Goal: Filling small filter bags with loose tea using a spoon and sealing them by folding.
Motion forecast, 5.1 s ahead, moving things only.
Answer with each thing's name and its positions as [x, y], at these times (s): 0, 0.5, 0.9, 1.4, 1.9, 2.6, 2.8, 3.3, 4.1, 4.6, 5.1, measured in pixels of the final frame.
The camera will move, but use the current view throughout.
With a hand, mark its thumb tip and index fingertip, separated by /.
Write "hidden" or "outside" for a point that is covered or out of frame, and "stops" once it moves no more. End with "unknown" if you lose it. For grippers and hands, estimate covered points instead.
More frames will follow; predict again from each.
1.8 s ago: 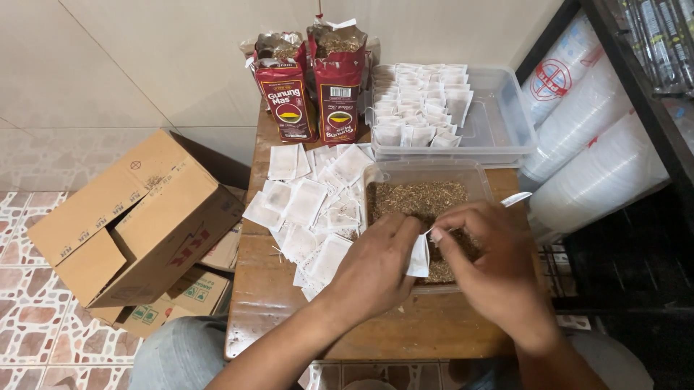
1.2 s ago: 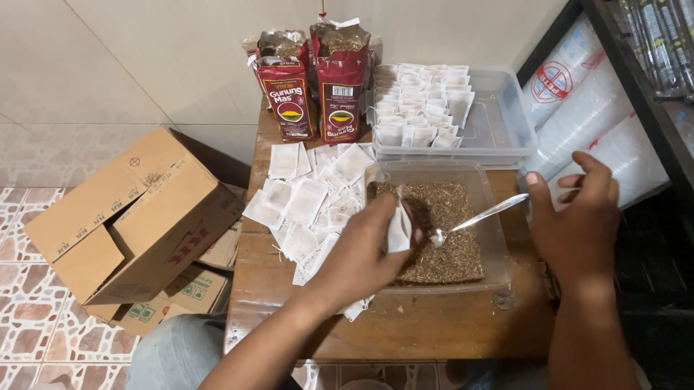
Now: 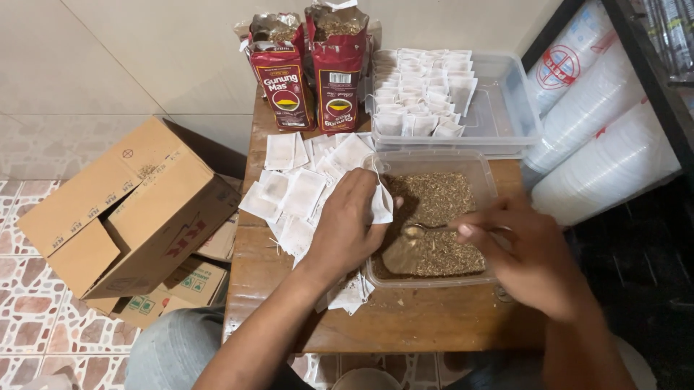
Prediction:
metal spoon: [455, 229] [490, 203] [509, 193] [511, 191] [495, 200] [510, 224] [518, 222] [495, 200] [514, 199] [496, 210] [511, 240]
white drawstring filter bag: [382, 205] [391, 211] [397, 216] [414, 224] [421, 229] [430, 238] [427, 237] [409, 228] [412, 228] [423, 236] [425, 239]
left hand: [375, 217]/[382, 189] [374, 224]/[382, 203] [386, 230]/[390, 202] [408, 239]/[405, 213] [414, 244]/[413, 217] [421, 250]/[423, 231] [422, 251]/[420, 230] [438, 237]/[424, 221] [385, 233]/[401, 211] [393, 240]/[410, 226] [409, 248]/[417, 231]
right hand: [466, 231]/[456, 223] [501, 185]/[485, 208] [530, 175]/[516, 186] [535, 172]/[520, 180] [517, 176]/[497, 194] [538, 205]/[521, 222] [549, 205]/[528, 226] [512, 184]/[497, 205] [537, 175]/[522, 187] [515, 187]/[494, 208] [527, 231]/[521, 263]

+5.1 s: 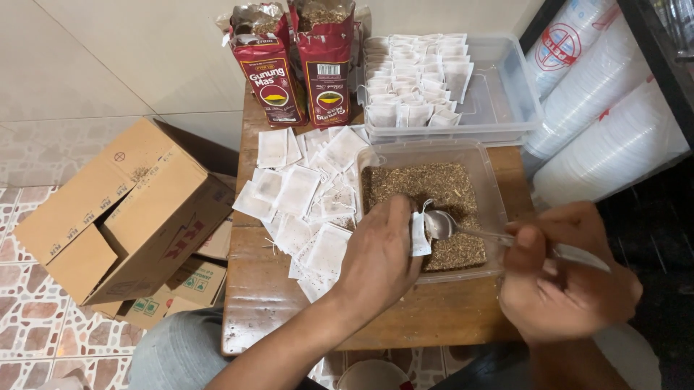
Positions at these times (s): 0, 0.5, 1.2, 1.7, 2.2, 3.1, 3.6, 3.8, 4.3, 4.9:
metal spoon: [504, 239] [520, 176] [493, 199] [536, 201] [500, 202] [541, 201] [500, 236] [506, 235] [532, 210] [501, 217]
white drawstring filter bag: [420, 234] [385, 207] [391, 217] [396, 222] [417, 229] [405, 235] [389, 231] [389, 234] [418, 229] [425, 236]
left hand: [405, 244]/[411, 226] [405, 202]/[393, 193] [394, 232]/[392, 202] [384, 237]/[386, 211] [404, 250]/[404, 219] [422, 230]/[405, 238] [412, 229]/[389, 223] [405, 229]/[389, 222] [396, 238]/[407, 222] [426, 241]/[415, 237]
right hand: [523, 226]/[518, 259] [553, 158]/[531, 185] [510, 171]/[499, 204] [566, 175]/[545, 193] [524, 178]/[501, 196] [596, 176]/[556, 188] [526, 217]/[507, 244] [535, 217]/[515, 232] [574, 186]/[547, 202] [530, 184]/[508, 208]

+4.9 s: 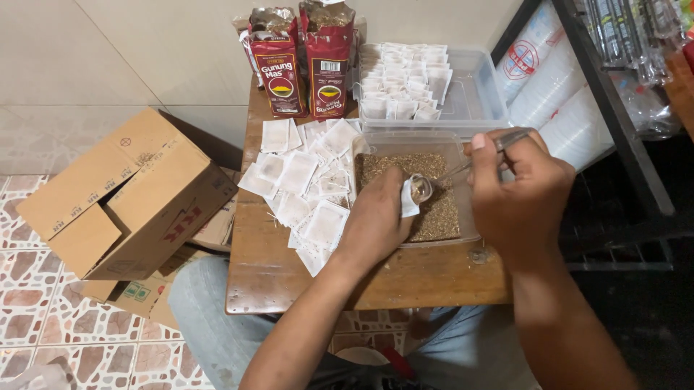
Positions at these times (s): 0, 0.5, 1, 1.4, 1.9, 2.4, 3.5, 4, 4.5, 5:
metal spoon: [466, 165] [475, 167] [483, 189] [496, 172] [477, 156] [470, 146] [469, 151] [483, 148] [501, 149] [471, 195]
white drawstring filter bag: [410, 197] [389, 191] [389, 188] [402, 188] [412, 190] [413, 191] [416, 191] [415, 191] [410, 189] [401, 182]
left hand: [411, 203]/[402, 197] [398, 195]/[386, 181] [373, 202]/[377, 180] [376, 200]/[389, 178] [394, 205]/[402, 180] [402, 207]/[404, 182] [430, 193]/[415, 183] [421, 198]/[416, 183] [433, 187]/[416, 184] [437, 185]/[415, 168]
right hand: [485, 138]/[471, 159] [485, 159]/[477, 174] [496, 174]/[482, 193] [518, 154]/[503, 172] [486, 134]/[479, 157] [492, 113]/[480, 132] [484, 123]/[477, 142] [509, 114]/[513, 151] [538, 123]/[518, 144] [482, 192]/[499, 179]

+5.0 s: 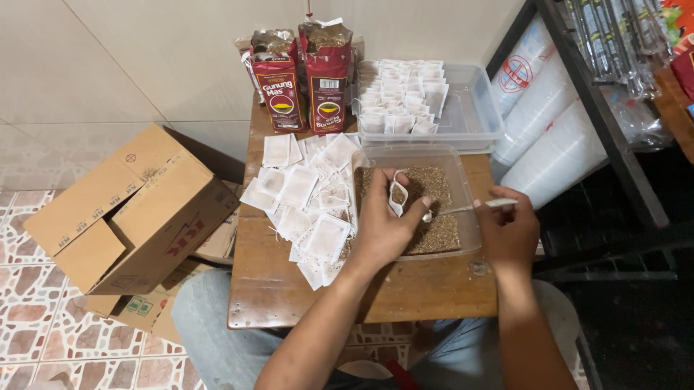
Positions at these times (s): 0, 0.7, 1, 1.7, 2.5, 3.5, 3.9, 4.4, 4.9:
metal spoon: [467, 208] [447, 223] stops
white drawstring filter bag: [397, 197] [423, 203] [427, 203] [418, 210] [422, 209] [421, 210] [426, 206] [428, 205] [422, 209]
left hand: [432, 200]/[410, 183] [422, 225]/[415, 181] [413, 203]/[415, 198] [406, 199]/[404, 202] [412, 199]/[410, 202] [426, 215]/[430, 196] [433, 222]/[429, 206] [434, 209]/[434, 191] [428, 202]/[427, 201]
right hand: [478, 205]/[494, 191] [442, 203]/[443, 199] [444, 205]/[440, 200] [433, 208]/[430, 205] [439, 210]/[434, 206] [436, 207]/[433, 198] [445, 198]/[440, 194] [443, 199]/[438, 193] [438, 205]/[437, 195]

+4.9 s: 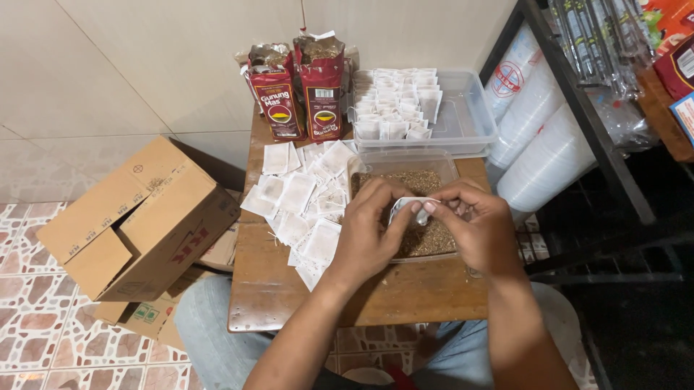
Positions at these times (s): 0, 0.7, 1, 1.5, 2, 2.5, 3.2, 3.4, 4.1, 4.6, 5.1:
white drawstring filter bag: [411, 210] [417, 209] [428, 202] [420, 211] [414, 210] [412, 201] [408, 201] [410, 201] [415, 195] [412, 198] [417, 206]
left hand: [415, 203]/[415, 202] [395, 190]/[399, 200] [362, 182]/[361, 201] [420, 200]/[417, 201] [413, 197]/[414, 200] [418, 207]/[409, 200] [428, 202]/[420, 204] [425, 204]/[415, 207] [431, 212]/[417, 202] [424, 198]/[416, 186] [409, 185]/[410, 187]
right hand: [428, 207]/[426, 198] [430, 199]/[428, 199] [443, 198]/[442, 199] [427, 198]/[425, 196] [424, 196]/[422, 192] [427, 190]/[427, 193] [424, 192]/[421, 195] [426, 192]/[422, 194] [436, 186]/[433, 185] [430, 189]/[428, 187] [430, 192]/[429, 191]

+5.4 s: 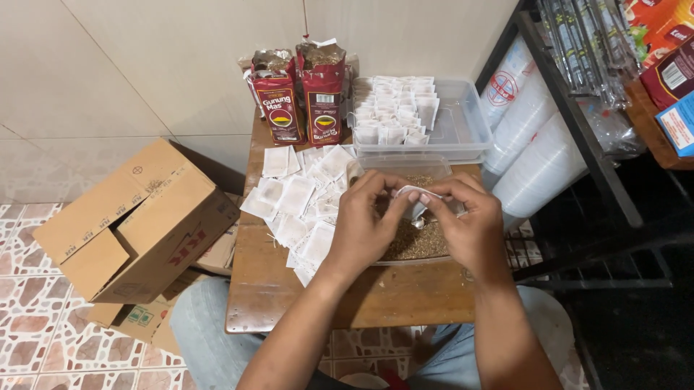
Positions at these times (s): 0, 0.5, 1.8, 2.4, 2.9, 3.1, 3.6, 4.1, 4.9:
left hand: [414, 195]/[409, 192] [414, 201]/[417, 205] [415, 213]/[408, 208] [416, 210]/[411, 207] [417, 215]/[408, 210] [416, 208]/[412, 197] [407, 195]/[404, 191] stops

